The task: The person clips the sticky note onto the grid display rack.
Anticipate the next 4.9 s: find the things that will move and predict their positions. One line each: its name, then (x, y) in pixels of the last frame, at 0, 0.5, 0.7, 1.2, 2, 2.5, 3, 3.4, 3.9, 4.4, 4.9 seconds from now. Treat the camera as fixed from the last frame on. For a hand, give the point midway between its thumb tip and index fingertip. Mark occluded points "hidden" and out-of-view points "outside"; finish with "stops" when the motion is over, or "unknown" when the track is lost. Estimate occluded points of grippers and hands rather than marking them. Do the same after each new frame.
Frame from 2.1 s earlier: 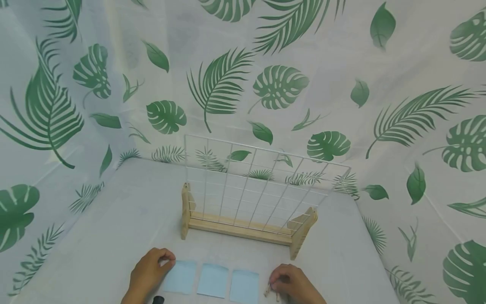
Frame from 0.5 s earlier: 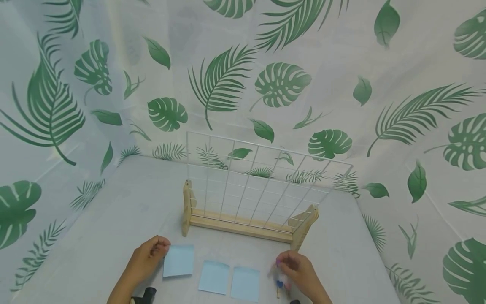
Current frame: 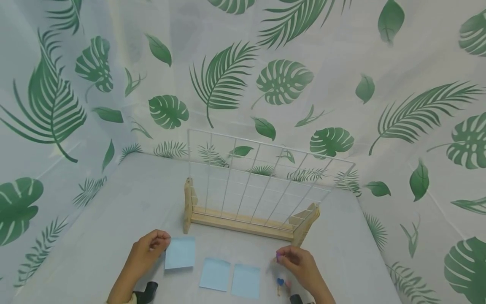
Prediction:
light blue sticky note: (180, 253) (180, 250) (180, 249) (181, 247) (185, 245) (186, 242) (187, 241) (189, 237) (195, 232) (196, 229) (197, 227)
wooden clip with purple heart: (277, 256) (279, 251) (279, 249) (280, 247) (280, 243) (281, 241) (279, 238) (278, 236) (276, 234) (274, 232) (274, 227)
left hand: (179, 239) (179, 236) (180, 234) (179, 233) (184, 230) (185, 227) (186, 225) (187, 222) (194, 216) (195, 213) (196, 211)
right hand: (286, 255) (287, 249) (287, 247) (288, 244) (288, 241) (289, 239) (288, 236) (287, 234) (285, 233) (283, 231) (283, 228)

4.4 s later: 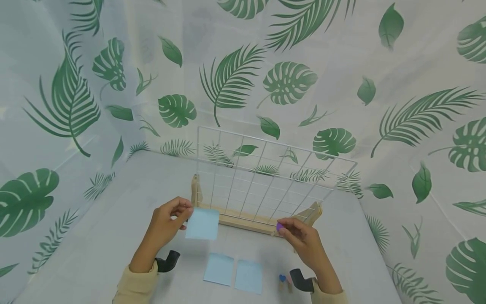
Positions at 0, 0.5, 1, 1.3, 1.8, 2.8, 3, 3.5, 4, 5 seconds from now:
light blue sticky note: (203, 224) (203, 222) (205, 221) (205, 220) (206, 217) (207, 214) (209, 212) (210, 207) (211, 203) (213, 197)
wooden clip with purple heart: (278, 228) (278, 223) (276, 220) (274, 218) (272, 215) (272, 205) (271, 205) (269, 203) (269, 199) (266, 192)
left hand: (202, 209) (202, 206) (204, 206) (203, 205) (204, 201) (207, 198) (207, 196) (208, 191) (210, 187) (211, 180)
right hand: (286, 227) (287, 224) (285, 219) (284, 217) (282, 214) (282, 205) (280, 205) (278, 203) (279, 198) (274, 191)

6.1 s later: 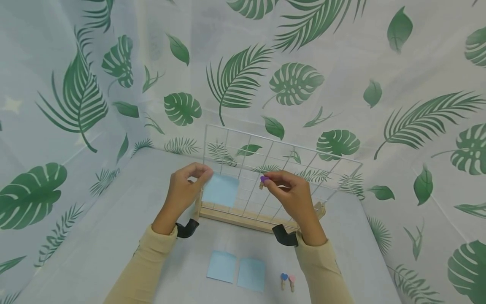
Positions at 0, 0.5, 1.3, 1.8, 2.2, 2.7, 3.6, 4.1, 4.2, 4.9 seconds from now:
light blue sticky note: (221, 190) (222, 186) (227, 181) (230, 175) (231, 170) (231, 166) (231, 163) (231, 161) (231, 161) (231, 157)
wooden clip with purple heart: (264, 181) (259, 177) (253, 176) (252, 170) (252, 166) (251, 162) (248, 152) (243, 145) (240, 145) (236, 143)
left hand: (220, 172) (221, 168) (226, 164) (228, 158) (230, 155) (229, 151) (230, 146) stops
right hand: (272, 180) (268, 177) (263, 174) (263, 169) (262, 163) (262, 160) (259, 151) (253, 142) (250, 142) (255, 143)

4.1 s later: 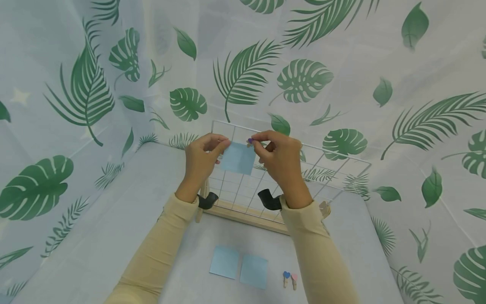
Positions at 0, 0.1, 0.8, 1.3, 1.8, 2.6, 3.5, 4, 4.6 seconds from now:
left hand: (237, 142) (237, 141) (235, 142) (233, 146) (236, 158) (241, 171) (240, 184) (237, 189) (239, 197)
right hand: (261, 140) (258, 139) (263, 140) (263, 150) (262, 164) (271, 180) (284, 197) (292, 206) (297, 216)

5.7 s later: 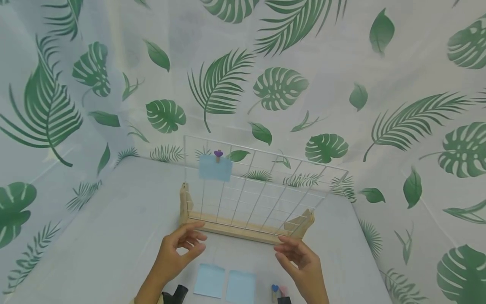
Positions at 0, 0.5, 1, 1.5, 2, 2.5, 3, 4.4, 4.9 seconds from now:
left hand: (213, 233) (211, 239) (209, 243) (211, 247) (213, 250) (212, 252) (212, 257) (209, 265) (208, 264)
right hand: (285, 245) (284, 249) (285, 253) (284, 258) (283, 261) (283, 266) (281, 274) (282, 284) (283, 284)

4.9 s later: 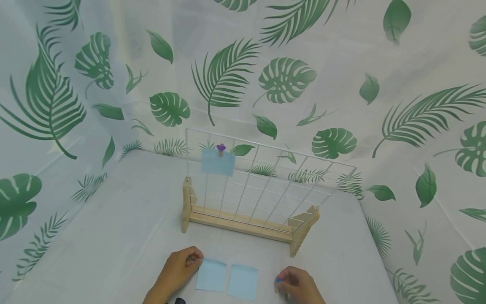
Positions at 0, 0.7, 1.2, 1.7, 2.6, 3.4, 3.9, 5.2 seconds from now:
light blue sticky note: (211, 275) (211, 269) (209, 264) (211, 263) (214, 257) (216, 253) (216, 251) (219, 247)
wooden clip with blue heart: (278, 283) (281, 277) (283, 270) (285, 265) (286, 256) (287, 253) (285, 250) (286, 244)
left hand: (211, 260) (209, 254) (208, 248) (210, 247) (212, 241) (216, 236) (215, 234) (218, 231)
right hand: (286, 281) (290, 277) (290, 266) (292, 262) (293, 254) (294, 249) (292, 246) (293, 241)

